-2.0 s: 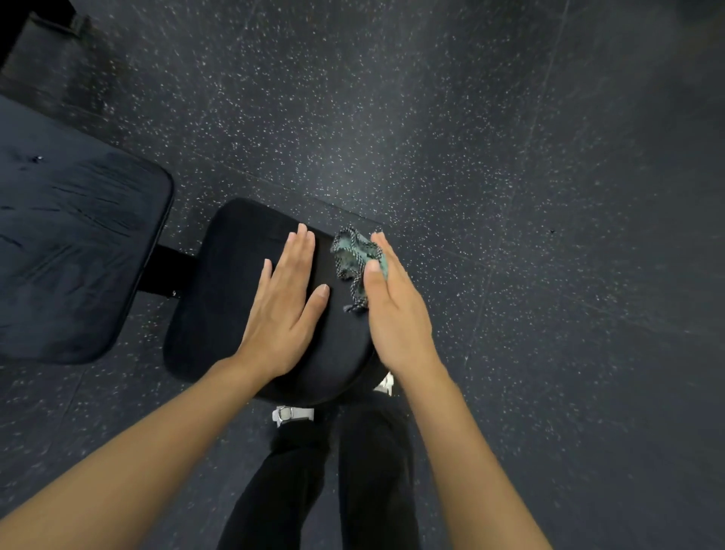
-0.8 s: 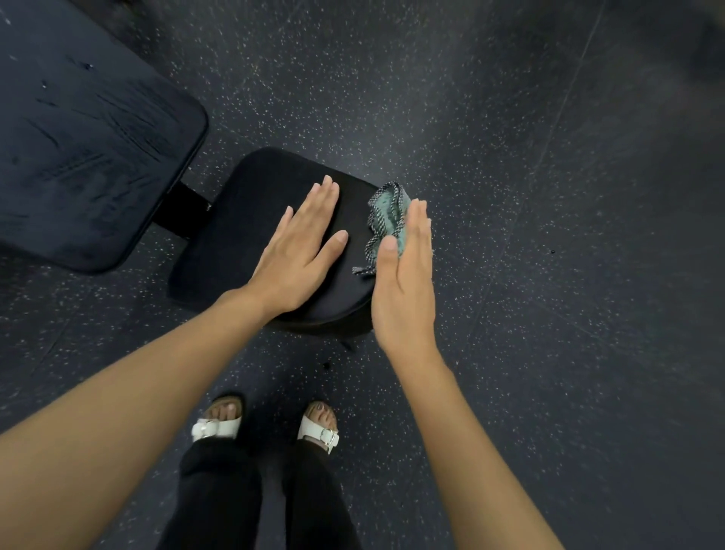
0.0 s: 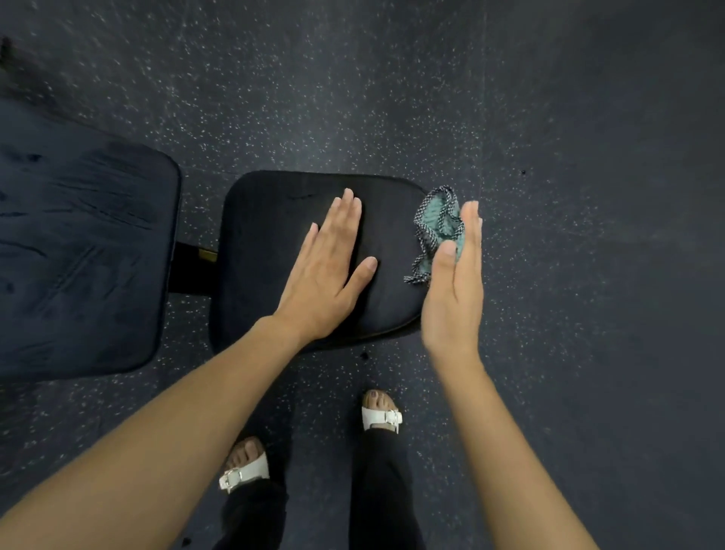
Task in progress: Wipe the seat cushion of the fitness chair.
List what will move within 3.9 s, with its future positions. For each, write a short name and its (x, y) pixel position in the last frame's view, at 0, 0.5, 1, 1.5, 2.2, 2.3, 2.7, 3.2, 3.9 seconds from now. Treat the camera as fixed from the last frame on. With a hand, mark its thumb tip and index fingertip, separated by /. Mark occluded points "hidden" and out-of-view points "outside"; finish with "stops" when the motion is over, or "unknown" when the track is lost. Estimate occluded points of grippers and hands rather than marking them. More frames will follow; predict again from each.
teal cloth with checkered trim: (441, 227) (427, 288) (441, 226) (433, 282) (446, 268) (443, 264) (436, 273) (426, 286) (306, 353)
left hand: (373, 257)/(354, 200) (372, 257)/(356, 200) (371, 254)/(355, 199) (366, 257)/(354, 201) (359, 259)/(352, 202) (358, 259)/(352, 202) (351, 264)/(355, 208) (342, 273)/(360, 219) (330, 289)/(363, 242)
right hand: (451, 242)/(473, 206) (402, 315)/(452, 284) (454, 236)/(465, 200) (415, 310)/(463, 285) (447, 283)/(487, 259) (445, 283)/(484, 256) (430, 295)/(476, 271) (417, 305)/(464, 278) (283, 354)/(331, 360)

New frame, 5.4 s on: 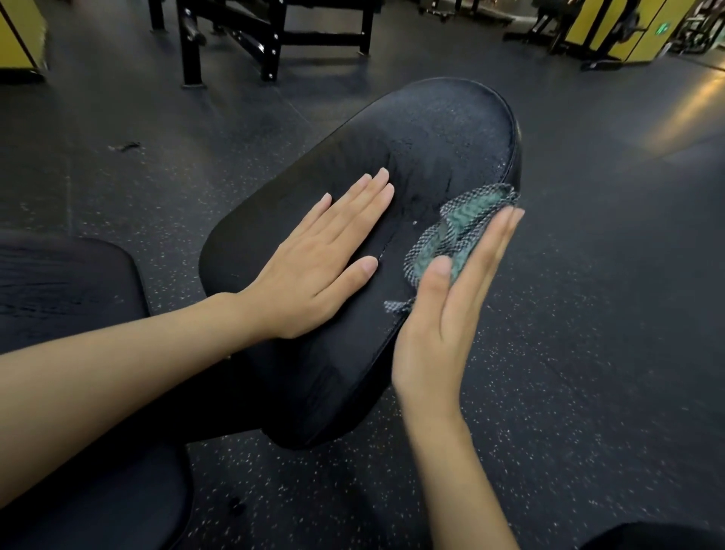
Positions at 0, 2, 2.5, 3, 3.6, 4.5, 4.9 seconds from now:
teal cloth with checkered trim: hidden hidden hidden (398, 308) (498, 126) (505, 139) (513, 132)
left hand: (372, 251)/(385, 185) (372, 253)/(385, 189) (371, 252)/(387, 187) (373, 253)/(388, 190) (371, 254)/(387, 189) (375, 253)/(384, 185) (397, 241)/(399, 172)

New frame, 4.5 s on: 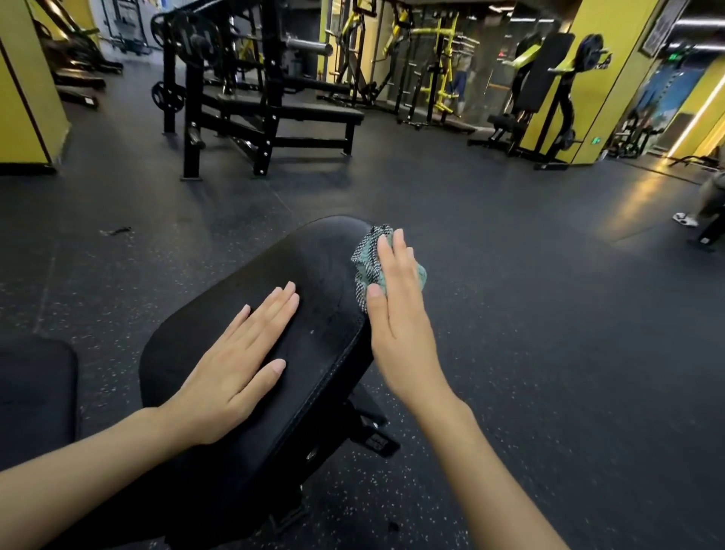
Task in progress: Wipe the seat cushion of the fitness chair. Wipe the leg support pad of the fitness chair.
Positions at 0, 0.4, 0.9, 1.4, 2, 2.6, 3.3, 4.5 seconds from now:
teal cloth with checkered trim: (383, 268) (387, 263) (408, 236) (541, 35) outside outside outside outside
left hand: (283, 354)/(296, 297) (301, 345)/(307, 287) (368, 292)/(356, 232) (541, 40)/(500, 43) outside outside outside outside
right hand: (372, 281)/(382, 233) (380, 275)/(370, 230) (420, 219)/(385, 210) outside outside outside outside outside

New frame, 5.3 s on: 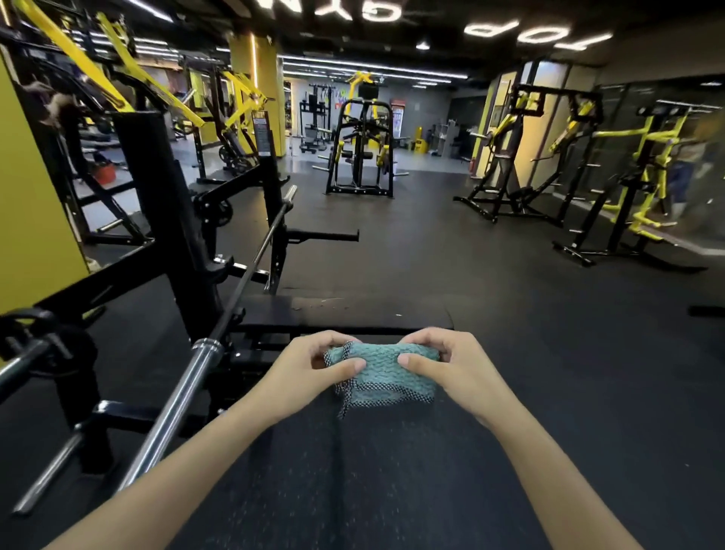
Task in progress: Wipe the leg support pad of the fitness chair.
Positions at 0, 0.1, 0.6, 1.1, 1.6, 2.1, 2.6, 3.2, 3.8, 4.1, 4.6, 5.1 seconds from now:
teal cloth with checkered trim: (382, 373) (381, 335) (399, 248) (389, 223) (363, 203) (332, 215) (286, 250) (256, 299) (232, 308) (232, 309) (230, 309) (222, 313)
left hand: (364, 363)/(364, 350) (368, 326)/(371, 322) (390, 243)/(389, 244) (379, 222)/(379, 225) (359, 201)/(355, 205) (329, 216)/(326, 218) (284, 255)/(280, 252) (252, 304)/(250, 302) (236, 310)/(223, 309) (243, 317)/(229, 314) (249, 314)/(230, 316) (250, 312)/(230, 315)
right hand: (398, 357)/(398, 351) (395, 321)/(394, 315) (405, 241)/(405, 238) (393, 218)/(392, 216) (365, 199)/(365, 196) (331, 211)/(329, 208) (284, 246)/(282, 244) (254, 295)/(254, 293) (229, 300)/(225, 298) (236, 307)/(227, 302) (234, 312)/(222, 310) (224, 317)/(213, 316)

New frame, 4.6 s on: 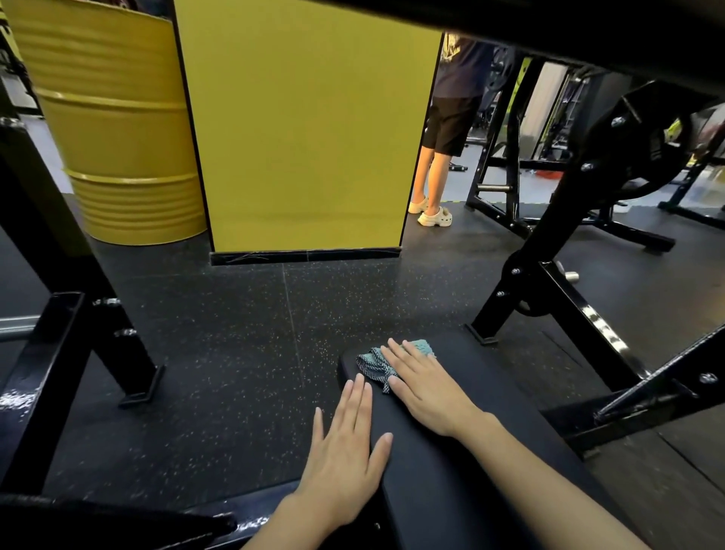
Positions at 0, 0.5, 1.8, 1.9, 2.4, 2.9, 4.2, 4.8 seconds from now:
teal cloth with checkered trim: (394, 361) (371, 352) (393, 371) (410, 388) (416, 363) (426, 391) (464, 361) (468, 386)
left hand: (386, 434)/(364, 375) (390, 430)/(365, 375) (397, 437)/(366, 377) (393, 441)/(367, 376) (398, 435)/(377, 367) (385, 407)/(381, 360) (380, 396)/(378, 355) (381, 396)/(379, 355)
right hand: (387, 376)/(382, 344) (363, 364)/(347, 338) (386, 381)/(366, 359) (402, 405)/(379, 380) (406, 369)/(388, 347) (415, 401)/(396, 373) (456, 362)/(441, 341) (457, 396)/(435, 370)

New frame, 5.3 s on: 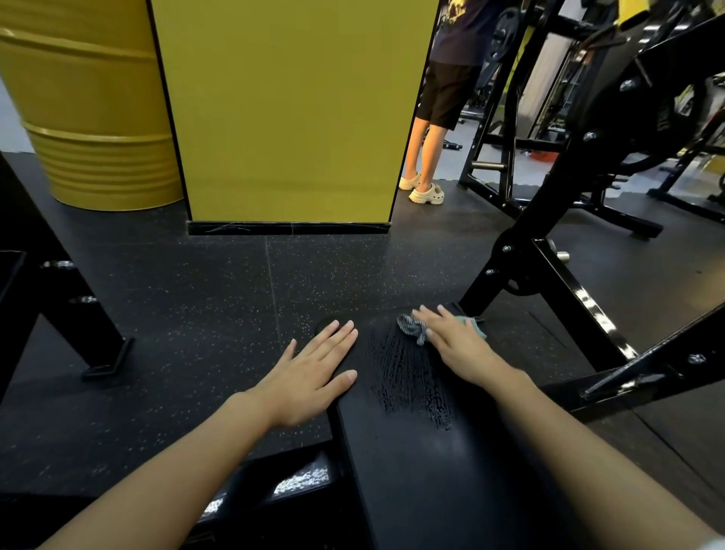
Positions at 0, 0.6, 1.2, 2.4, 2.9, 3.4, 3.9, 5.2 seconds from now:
teal cloth with checkered trim: (442, 330) (392, 422) (387, 372) (402, 429) (458, 367) (475, 424) (472, 354) (396, 361)
right hand: (429, 329)/(413, 309) (380, 438)/(350, 403) (364, 379)/(349, 344) (382, 438)/(358, 395) (441, 366)/(427, 339) (455, 428)/(435, 388) (452, 343)/(444, 323) (374, 362)/(363, 332)

